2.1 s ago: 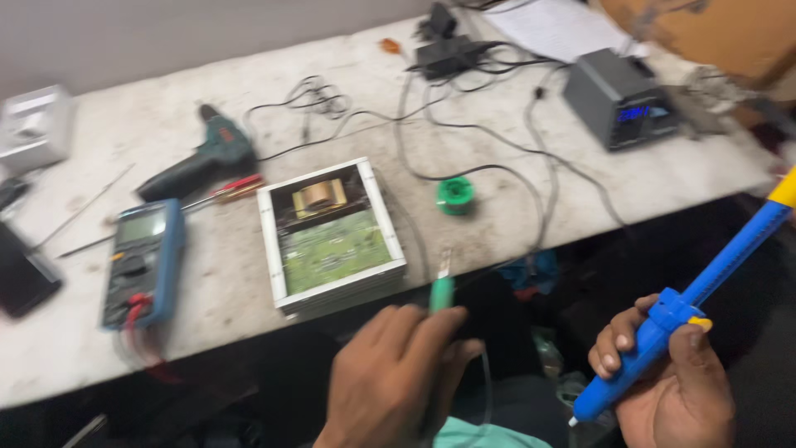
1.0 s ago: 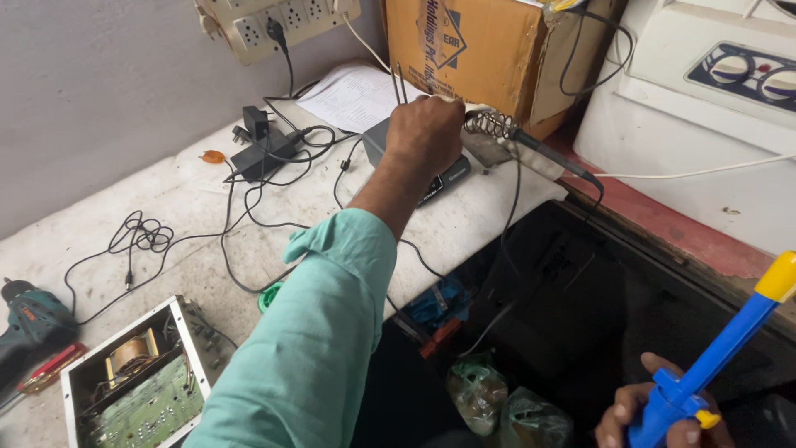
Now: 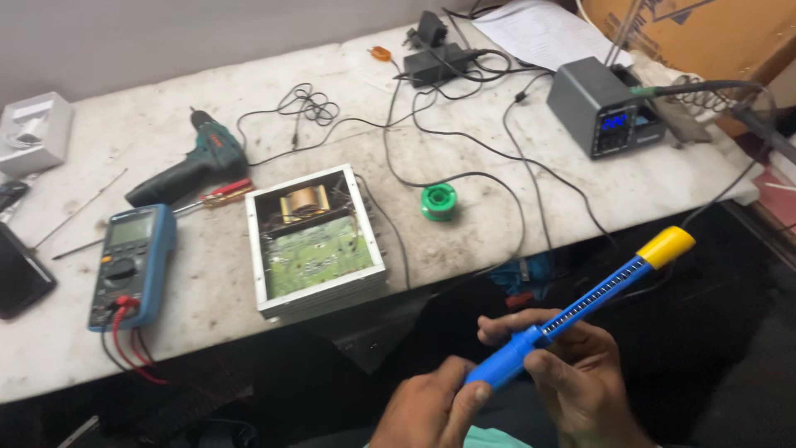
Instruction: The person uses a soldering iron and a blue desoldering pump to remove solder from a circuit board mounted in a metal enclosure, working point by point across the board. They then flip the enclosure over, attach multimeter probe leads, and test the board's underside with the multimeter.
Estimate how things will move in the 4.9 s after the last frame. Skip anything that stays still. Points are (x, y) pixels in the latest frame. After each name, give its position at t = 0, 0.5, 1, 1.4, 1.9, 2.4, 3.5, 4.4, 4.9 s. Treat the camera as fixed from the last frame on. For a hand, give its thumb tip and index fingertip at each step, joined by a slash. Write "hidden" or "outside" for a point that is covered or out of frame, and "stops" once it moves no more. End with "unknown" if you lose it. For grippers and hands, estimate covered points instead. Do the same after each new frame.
blue desoldering pump with yellow-capped plunger: (535, 339) (483, 300) (516, 210) (544, 202) (549, 238) (534, 282) (543, 312) (543, 320) (540, 325)
blue pump barrel with white nozzle: (494, 371) (443, 344) (421, 347) (397, 354) (398, 377) (382, 355) (398, 430) (344, 380) (366, 391)
left hand: (487, 392)/(471, 389) (433, 363)/(444, 381) (404, 356)/(421, 375) (380, 369)/(396, 384) (411, 397)/(403, 379) (463, 369)/(450, 336) (427, 380)/(422, 365) (396, 360)/(399, 357) (420, 384)/(420, 371)
right hand: (536, 359)/(517, 321) (490, 301)/(474, 280) (522, 205)/(503, 205) (558, 187)/(535, 192) (577, 217)/(536, 227) (566, 275)/(524, 273) (567, 314)/(540, 297) (561, 329)/(539, 300) (551, 338)/(532, 310)

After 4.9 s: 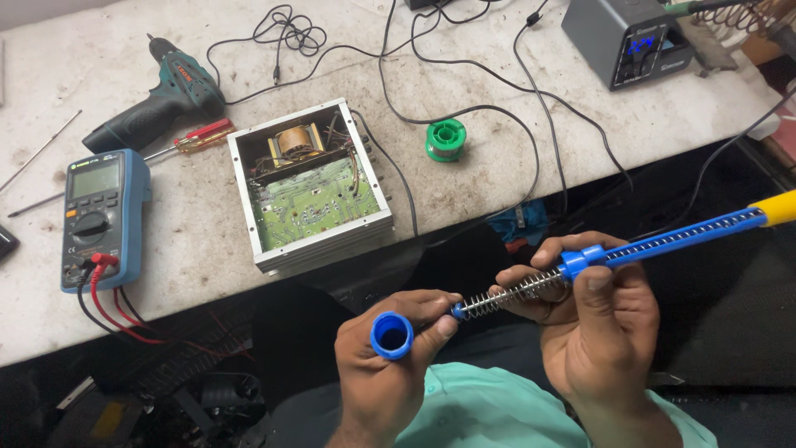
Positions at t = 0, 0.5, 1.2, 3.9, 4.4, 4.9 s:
blue desoldering pump with yellow-capped plunger: (582, 261) (582, 262) (569, 265) (535, 240) (552, 246) (540, 247)
blue pump barrel with white nozzle: (392, 336) (396, 322) (373, 331) outside (307, 410) (334, 374)
left hand: (449, 326)/(448, 314) (444, 317)/(452, 310) (450, 331)/(435, 311) outside (293, 428)/(301, 373) (298, 408)/(315, 360)
right hand: (596, 273)/(570, 247) (601, 273)/(571, 244) (585, 275)/(563, 243) (594, 225)/(561, 222) (594, 245)/(544, 238) (572, 247)/(527, 229)

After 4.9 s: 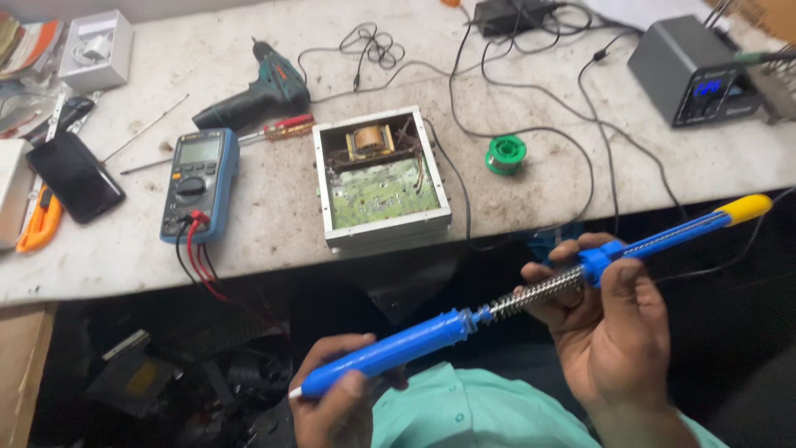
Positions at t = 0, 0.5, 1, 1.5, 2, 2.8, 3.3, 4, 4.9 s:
blue desoldering pump with yellow-capped plunger: (599, 263) (619, 264) (577, 272) (548, 294) (539, 293) (494, 321) (490, 334) (498, 329) outside
blue pump barrel with white nozzle: (383, 356) (409, 356) (449, 353) (474, 351) (479, 341) (459, 353) (463, 375) (469, 374) hidden
left hand: (350, 379)/(365, 341) (382, 386)/(380, 345) (415, 385)/(430, 353) (440, 377)/(459, 352) (457, 386)/(458, 342) (458, 378)/(441, 338) (457, 393)/(468, 376) (467, 385)/(486, 370) (478, 380)/(480, 346)
right hand: (634, 265)/(587, 245) (651, 272)/(602, 245) (607, 275)/(563, 254) (580, 293)/(530, 274) (563, 292)/(519, 280) (515, 318)/(487, 302) (505, 330)/(480, 317) (536, 356)/(502, 276) outside

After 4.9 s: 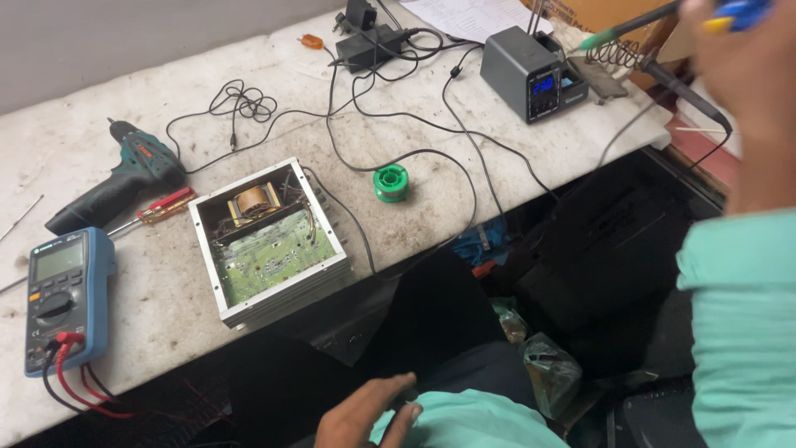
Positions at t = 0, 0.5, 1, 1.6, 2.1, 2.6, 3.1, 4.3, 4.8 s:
soldering iron with green grip: (618, 31) (363, 310) (132, 349) (191, 305) (355, 243) (172, 347) (273, 283) (242, 326) (241, 322)
blue desoldering pump with yellow-capped plunger: (740, 12) (519, 384) (471, 346) (465, 265) (453, 300) (488, 212) (379, 336) (493, 172) (497, 173)
blue pump barrel with white nozzle: hidden hidden hidden hidden hidden (472, 247) (446, 273) (448, 224) (446, 227)
left hand: (418, 405)/(415, 370) (393, 306)/(369, 268) (119, 409)/(104, 359) (194, 327)/(192, 298) (358, 295)/(370, 256) (133, 371)/(156, 341) (278, 321)/(277, 293) (255, 322)/(248, 302) (252, 314)/(246, 300)
right hand: (682, 31)/(712, 14) (449, 374)/(452, 344) (448, 376)/(447, 324) (443, 289)/(438, 274) (369, 346)/(367, 334) (472, 231)/(467, 208) (369, 329)/(370, 307) (488, 173)/(487, 152) (495, 181)/(498, 149)

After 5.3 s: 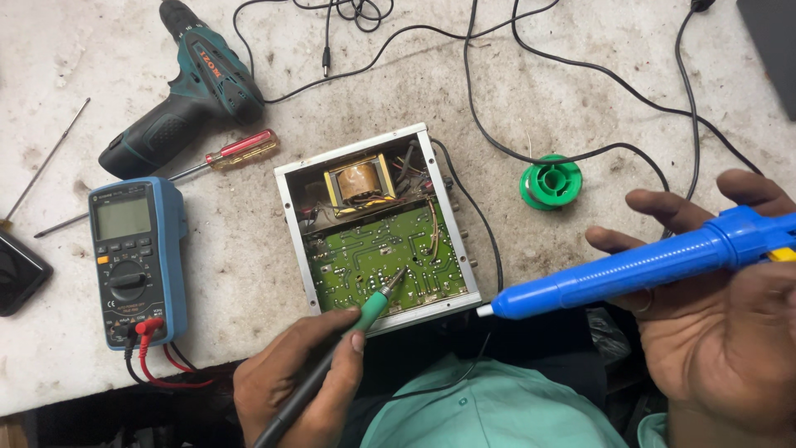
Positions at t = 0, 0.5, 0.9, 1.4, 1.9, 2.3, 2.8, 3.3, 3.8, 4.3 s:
blue desoldering pump with yellow-capped plunger: (740, 239) (717, 244) (719, 250) (772, 258) (749, 262) (717, 266) (672, 284) (674, 289) (675, 293) (674, 299)
blue pump barrel with white nozzle: (603, 279) (579, 265) (580, 267) (640, 298) (654, 330) (636, 335) (623, 357) (616, 361) stops
left hand: (357, 335)/(349, 309) (356, 342)/(348, 314) (356, 347)/(349, 318) (353, 351)/(340, 319) (361, 352)/(352, 319) (362, 355)/(350, 322) (350, 348)/(340, 323) (362, 352)/(354, 318) (360, 348)/(349, 315) (350, 346)/(341, 315)
right hand: (776, 274)/(727, 190) (703, 264)/(678, 196) (712, 269)/(684, 203) (789, 293)/(744, 218) (728, 267)/(705, 221) (682, 273)/(666, 224) (635, 295)/(621, 236) (637, 295)/(617, 244) (628, 296)/(619, 247) (611, 298)/(615, 252)

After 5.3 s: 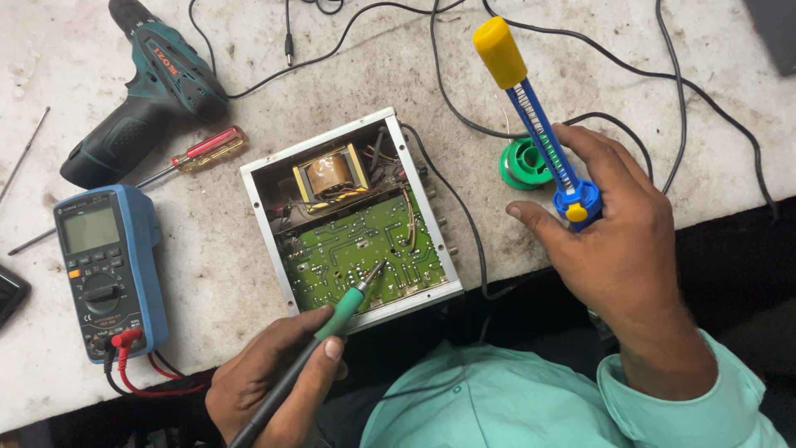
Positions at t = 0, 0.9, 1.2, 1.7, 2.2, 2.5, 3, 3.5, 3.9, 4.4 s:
blue desoldering pump with yellow-capped plunger: (576, 203) (572, 186) (705, 225) (588, 265) (563, 246) (542, 245) (528, 244) (524, 242) (619, 224) (629, 183)
blue pump barrel with white nozzle: hidden hidden (618, 304) (540, 323) (520, 318) (515, 318) (507, 315) (505, 315) (559, 296) hidden
green solder wire spool: (526, 163) (529, 164) (623, 238) (517, 283) (498, 268) (482, 266) (471, 265) (468, 265) (542, 229) (566, 167)
right hand: (512, 211)/(553, 131) (522, 184)/(575, 134) (623, 253)/(611, 184) (532, 317)/(509, 239) (505, 293)/(481, 220) (492, 292)/(465, 220) (479, 291)/(455, 222) (478, 290)/(453, 223) (542, 259)/(539, 185) (560, 198)/(598, 139)

